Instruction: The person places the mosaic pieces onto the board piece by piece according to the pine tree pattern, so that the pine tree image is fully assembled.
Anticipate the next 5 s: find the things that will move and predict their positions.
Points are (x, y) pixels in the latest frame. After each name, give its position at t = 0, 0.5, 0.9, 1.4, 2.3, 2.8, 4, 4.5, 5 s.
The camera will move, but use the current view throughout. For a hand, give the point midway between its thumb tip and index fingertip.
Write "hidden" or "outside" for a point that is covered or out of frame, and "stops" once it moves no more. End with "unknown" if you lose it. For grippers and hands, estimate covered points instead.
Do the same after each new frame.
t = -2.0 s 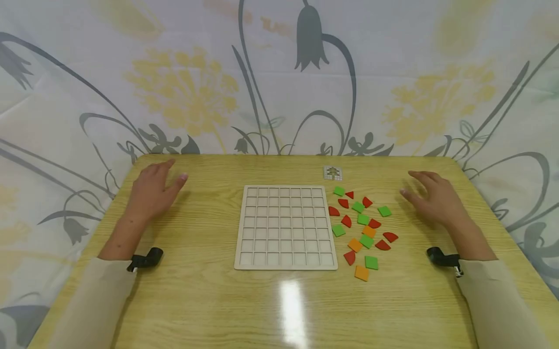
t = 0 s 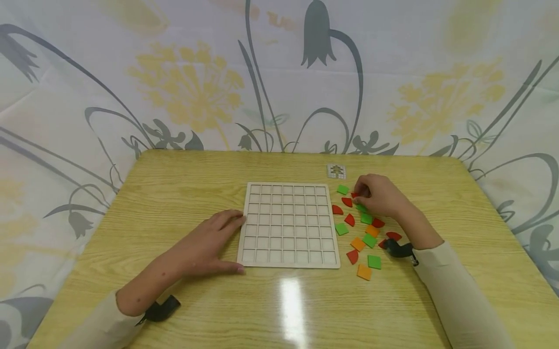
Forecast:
red triangle tile: (355, 195) (340, 189) (313, 186) (290, 187) stops
red quarter-circle tile: (337, 209) (337, 209) (337, 209) (337, 209) (337, 209) (337, 209) (336, 208) (316, 199) (301, 197)
right hand: (355, 198) (343, 189) (317, 185) (292, 185) (303, 188) (336, 203) (336, 207) (318, 198) (302, 194)

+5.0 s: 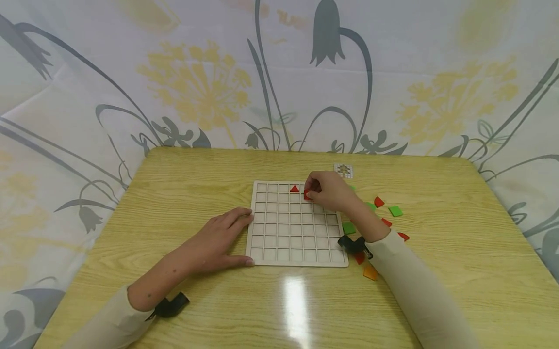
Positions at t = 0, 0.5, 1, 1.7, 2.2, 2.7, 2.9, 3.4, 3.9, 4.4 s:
red quarter-circle tile: (379, 202) (379, 202) (379, 202) (379, 202) (379, 203) (384, 198) (373, 192) (331, 193) (302, 194) (285, 195)
right hand: (309, 193) (307, 196) (330, 193) (375, 196) (380, 203) (380, 200) (372, 196) (333, 193) (305, 191) (287, 192)

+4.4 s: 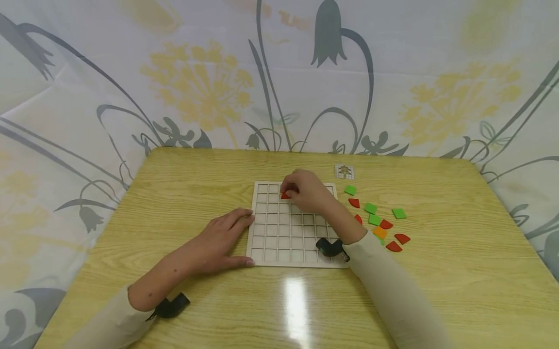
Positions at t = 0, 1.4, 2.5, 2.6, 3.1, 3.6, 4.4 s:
green square tile: (350, 190) (350, 190) (350, 190) (350, 190) (350, 189) (321, 188) (295, 195)
right hand: (287, 193) (308, 190) (349, 190) (350, 190) (349, 190) (323, 186) (297, 192)

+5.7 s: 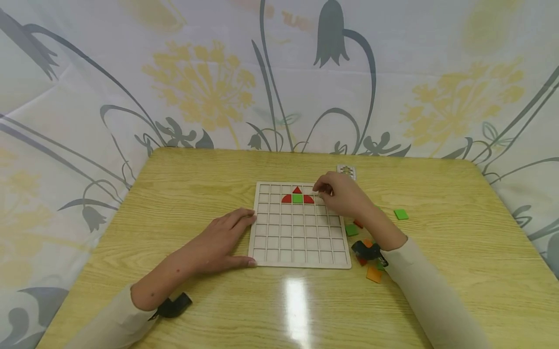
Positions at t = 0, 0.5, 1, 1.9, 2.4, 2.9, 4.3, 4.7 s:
red quarter-circle tile: (356, 203) (356, 202) (355, 201) (357, 198) (338, 199) (320, 205) stops
right hand: (319, 193) (345, 196) (354, 204) (356, 197) (338, 198) (322, 203) (339, 208) (356, 217)

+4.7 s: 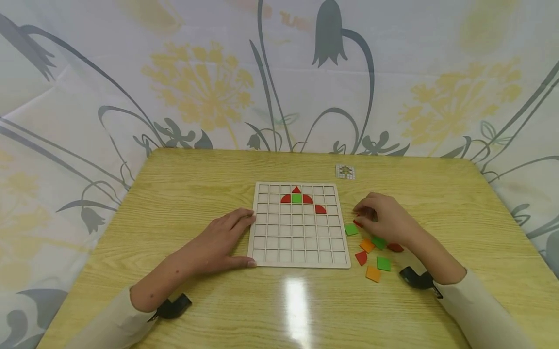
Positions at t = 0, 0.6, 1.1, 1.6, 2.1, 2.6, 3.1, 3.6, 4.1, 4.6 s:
red quarter-circle tile: (358, 223) (359, 220) (358, 215) (340, 207) (311, 204) (281, 205) (273, 207) stops
right hand: (355, 217) (358, 221) (354, 219) (338, 208) (311, 203) (284, 203) (276, 203) (279, 205) (313, 205) (354, 204)

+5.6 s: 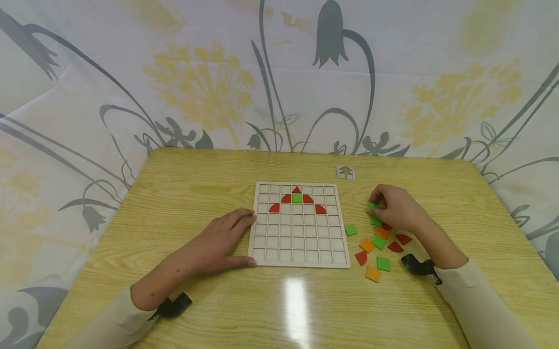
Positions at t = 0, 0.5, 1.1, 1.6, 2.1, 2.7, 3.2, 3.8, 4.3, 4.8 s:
green square tile: (372, 207) (351, 203) (312, 201) (289, 205) (284, 207) stops
green square tile: (351, 229) (351, 229) (351, 229) (351, 229) (351, 229) (351, 229) (351, 229) (351, 229) (348, 221) (328, 211)
right hand: (370, 208) (353, 202) (314, 199) (291, 201) (287, 204) (310, 206) (342, 216) (350, 230) (349, 218) (331, 210)

